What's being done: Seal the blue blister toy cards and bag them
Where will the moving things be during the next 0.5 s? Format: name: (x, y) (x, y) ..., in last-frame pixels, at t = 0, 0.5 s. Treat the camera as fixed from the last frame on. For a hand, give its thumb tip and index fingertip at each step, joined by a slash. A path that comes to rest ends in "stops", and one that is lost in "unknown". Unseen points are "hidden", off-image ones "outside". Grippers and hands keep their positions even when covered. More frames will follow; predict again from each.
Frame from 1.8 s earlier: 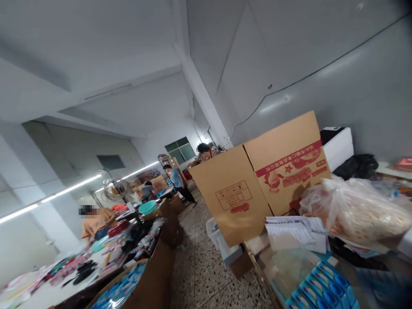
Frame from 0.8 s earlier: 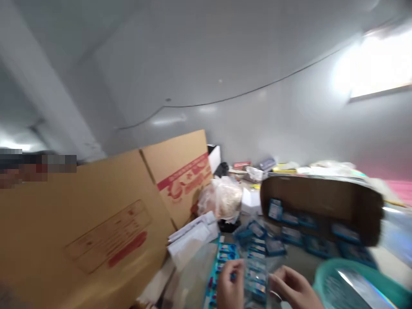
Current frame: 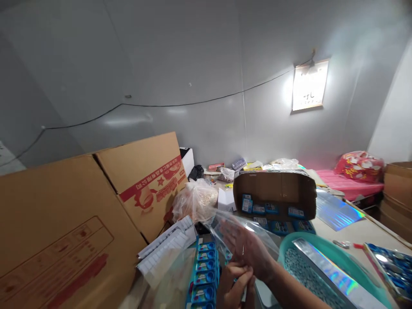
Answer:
clear plastic bag: (243, 242) (264, 271)
left hand: (248, 278)/(255, 272) outside/(260, 301)

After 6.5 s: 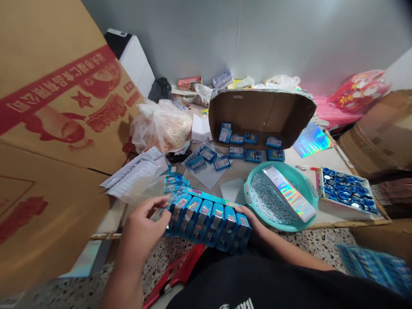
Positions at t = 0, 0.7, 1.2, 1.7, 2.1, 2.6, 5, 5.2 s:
clear plastic bag: (169, 203) (163, 194) (156, 190) (151, 178) (156, 172) (168, 163) (190, 179) (225, 169)
stack of blue blister toy cards: (208, 221) (200, 221) (196, 223) (193, 219) (190, 233) (197, 232) (210, 221) (232, 211)
left hand: (167, 208)/(169, 197) (164, 196)/(162, 199) (156, 195)/(157, 194) (144, 187)/(143, 184) (147, 184)/(147, 178) (166, 182)/(167, 173) unknown

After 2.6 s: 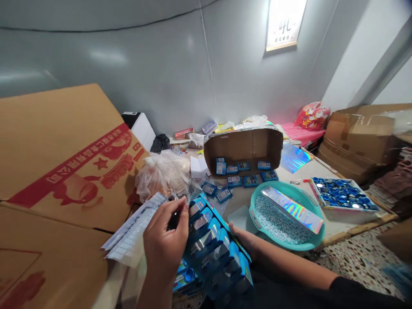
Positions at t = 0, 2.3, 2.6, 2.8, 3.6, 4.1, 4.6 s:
clear plastic bag: (183, 196) (202, 206) (227, 193) (256, 193) (262, 210) (264, 214) (264, 214)
stack of blue blister toy cards: (216, 253) (225, 242) (242, 230) (264, 230) (270, 240) stops
right hand: (231, 223)/(212, 231) (252, 253)/(243, 205) (265, 227)/(256, 200) (284, 220)/(276, 204) (278, 220)/(273, 213) (277, 218)/(272, 208) (280, 216)/(273, 214)

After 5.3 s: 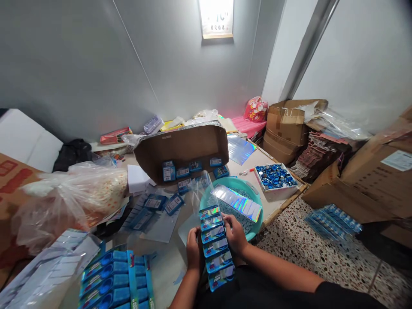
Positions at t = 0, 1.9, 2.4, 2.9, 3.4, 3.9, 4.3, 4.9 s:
clear plastic bag: (210, 221) (209, 222) (221, 218) (222, 215) (221, 216) (220, 213) stops
stack of blue blister toy cards: (216, 247) (212, 231) (222, 220) (222, 216) (221, 216) (221, 213) stops
left hand: (201, 230)/(202, 229) (211, 267)/(205, 241) (212, 255)/(208, 246) (211, 244)/(212, 236) (213, 239)/(215, 232) (209, 244)/(210, 225) (214, 237)/(208, 228) (205, 238)/(203, 229)

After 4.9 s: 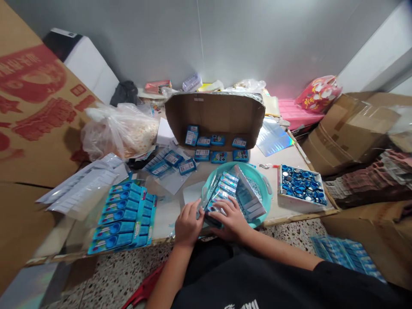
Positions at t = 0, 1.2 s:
left hand: (200, 209)/(202, 201) (206, 215)/(205, 211)
right hand: (211, 226)/(210, 215) (217, 228)/(228, 205)

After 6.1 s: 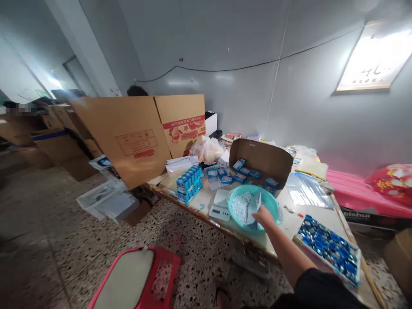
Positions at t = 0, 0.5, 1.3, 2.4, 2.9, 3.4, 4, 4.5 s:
holographic strip with tape pieces: (254, 208) (204, 179) (174, 155) (174, 153) (176, 153) (174, 152) (207, 171) (203, 178)

